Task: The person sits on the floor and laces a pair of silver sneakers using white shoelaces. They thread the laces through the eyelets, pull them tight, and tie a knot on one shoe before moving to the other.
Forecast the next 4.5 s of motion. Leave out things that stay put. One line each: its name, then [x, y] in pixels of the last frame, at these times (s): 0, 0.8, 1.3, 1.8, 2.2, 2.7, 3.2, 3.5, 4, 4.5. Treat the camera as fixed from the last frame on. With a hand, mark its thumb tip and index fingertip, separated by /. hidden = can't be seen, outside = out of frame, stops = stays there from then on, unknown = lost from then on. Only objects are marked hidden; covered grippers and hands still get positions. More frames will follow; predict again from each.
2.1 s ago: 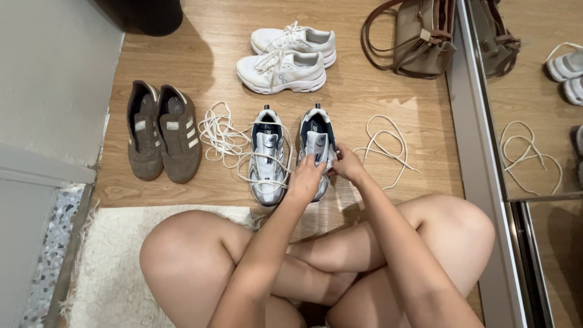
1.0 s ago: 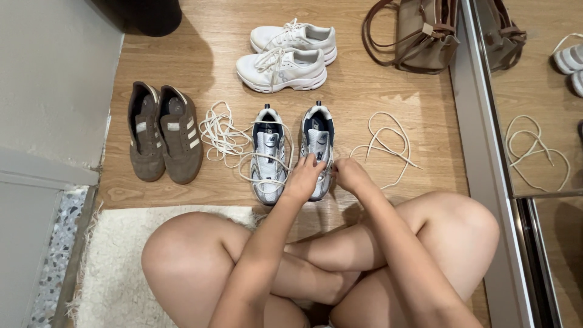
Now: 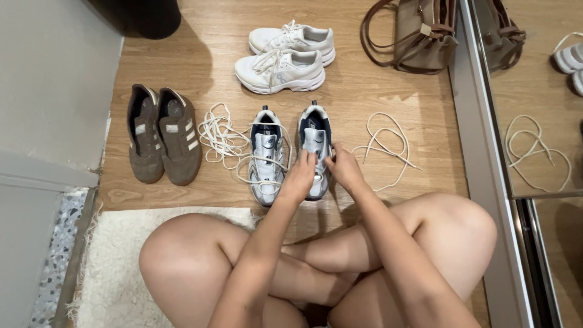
white shoelace: [259, 159] [267, 161] [353, 172] [406, 132] [347, 161] [341, 157] [338, 158] [344, 173] [365, 170] [359, 165]
left hand: [307, 168]/[310, 158] [311, 171]/[311, 146] [307, 176]/[309, 148] [307, 177]/[310, 148] [309, 176]/[310, 147] [312, 175]/[311, 146] [310, 174]/[312, 146] [300, 177]/[308, 147] [304, 173]/[307, 144] [310, 172]/[310, 165]
right hand: [325, 157]/[331, 145] [318, 182]/[326, 182] [393, 168]/[400, 170] [483, 91]/[481, 95] [371, 113]/[357, 118] [323, 177]/[332, 166] [327, 178]/[324, 175] [366, 166]/[367, 168] [403, 164]/[408, 162] [326, 176]/[325, 171]

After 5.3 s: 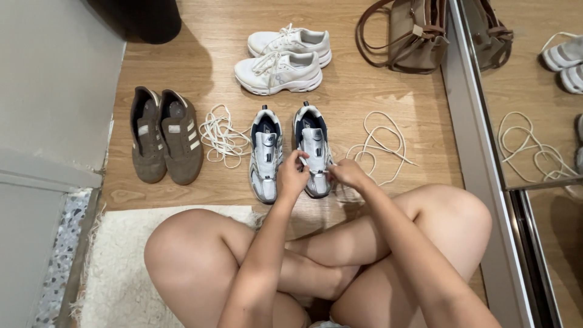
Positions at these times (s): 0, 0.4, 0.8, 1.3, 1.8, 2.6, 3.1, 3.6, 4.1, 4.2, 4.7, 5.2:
silver and navy sneaker: [312, 150] [315, 148] [312, 146] [306, 147] [315, 149] [307, 148] [313, 150] [313, 146] [309, 148] [308, 149] [304, 140] [299, 62]
silver and navy sneaker: [266, 155] [266, 155] [266, 155] [266, 155] [266, 155] [274, 152] [280, 152] [278, 143] [275, 156] [274, 157] [270, 148] [271, 78]
white shoelace: [355, 169] [353, 169] [344, 176] [431, 105] [376, 134] [366, 138] stops
white sneaker: [279, 73] [279, 73] [279, 73] [279, 73] [279, 73] [279, 73] [279, 73] [279, 73] [263, 79] [263, 81] [274, 53] [350, 64]
white sneaker: [290, 44] [290, 44] [290, 44] [290, 44] [290, 44] [290, 44] [290, 44] [290, 44] [275, 49] [274, 50] [295, 22] [376, 31]
left hand: [308, 167]/[306, 157] [310, 165]/[307, 153] [305, 161]/[300, 148] [297, 162]/[288, 146] [312, 170]/[302, 147] [260, 136]/[256, 133] [293, 149]/[260, 146] [312, 147]/[260, 129] [320, 152]/[280, 137] [319, 153]/[279, 140] [310, 141]/[275, 129] [304, 73]/[272, 53]
right hand: [330, 168]/[331, 179] [332, 163]/[329, 175] [337, 149]/[342, 160] [440, 3]/[443, 29] [374, 99]/[384, 105] [292, 128]/[302, 131] [318, 133]/[324, 141] [325, 140]/[326, 127] [295, 71]/[292, 54] [290, 66]/[289, 48] [312, 48]/[311, 40] [394, 55]/[394, 47]

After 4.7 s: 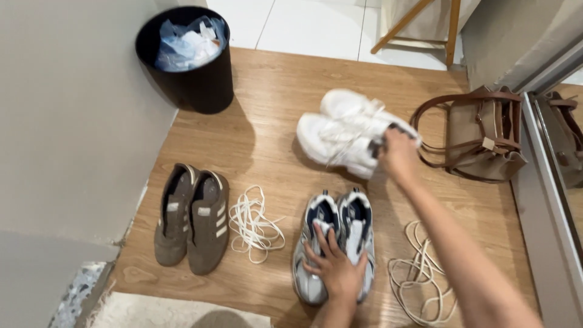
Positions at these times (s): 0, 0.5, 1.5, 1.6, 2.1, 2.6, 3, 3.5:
silver and navy sneaker: [356, 241] [361, 151] [365, 145] stops
silver and navy sneaker: [317, 248] [329, 165] [333, 149] stops
white shoelace: [419, 275] [419, 275] [419, 275] [419, 275] [430, 270] [490, 96] [468, 52] [402, 161]
white shoelace: [422, 275] [422, 275] [422, 275] [422, 275] [424, 282] [444, 179] [405, 175] [400, 180]
white sneaker: [339, 146] [435, 186] [337, 271] [337, 269] [335, 269] [333, 268] [331, 267] [332, 263]
white sneaker: [367, 116] [468, 149] [373, 281] stops
left hand: [365, 251]/[327, 227] [367, 166]/[336, 142] [351, 237]/[324, 223] [350, 239]/[325, 224] [343, 237]/[324, 221] [344, 239]/[324, 222] [345, 237]/[323, 219] [346, 235]/[323, 216]
right hand: [384, 148]/[383, 140] [496, 189]/[495, 179] [398, 247]/[400, 234] [426, 253]/[442, 231] [425, 259]/[442, 253] [509, 77]/[507, 99] [472, 62]/[475, 65] [390, 190]/[414, 183]

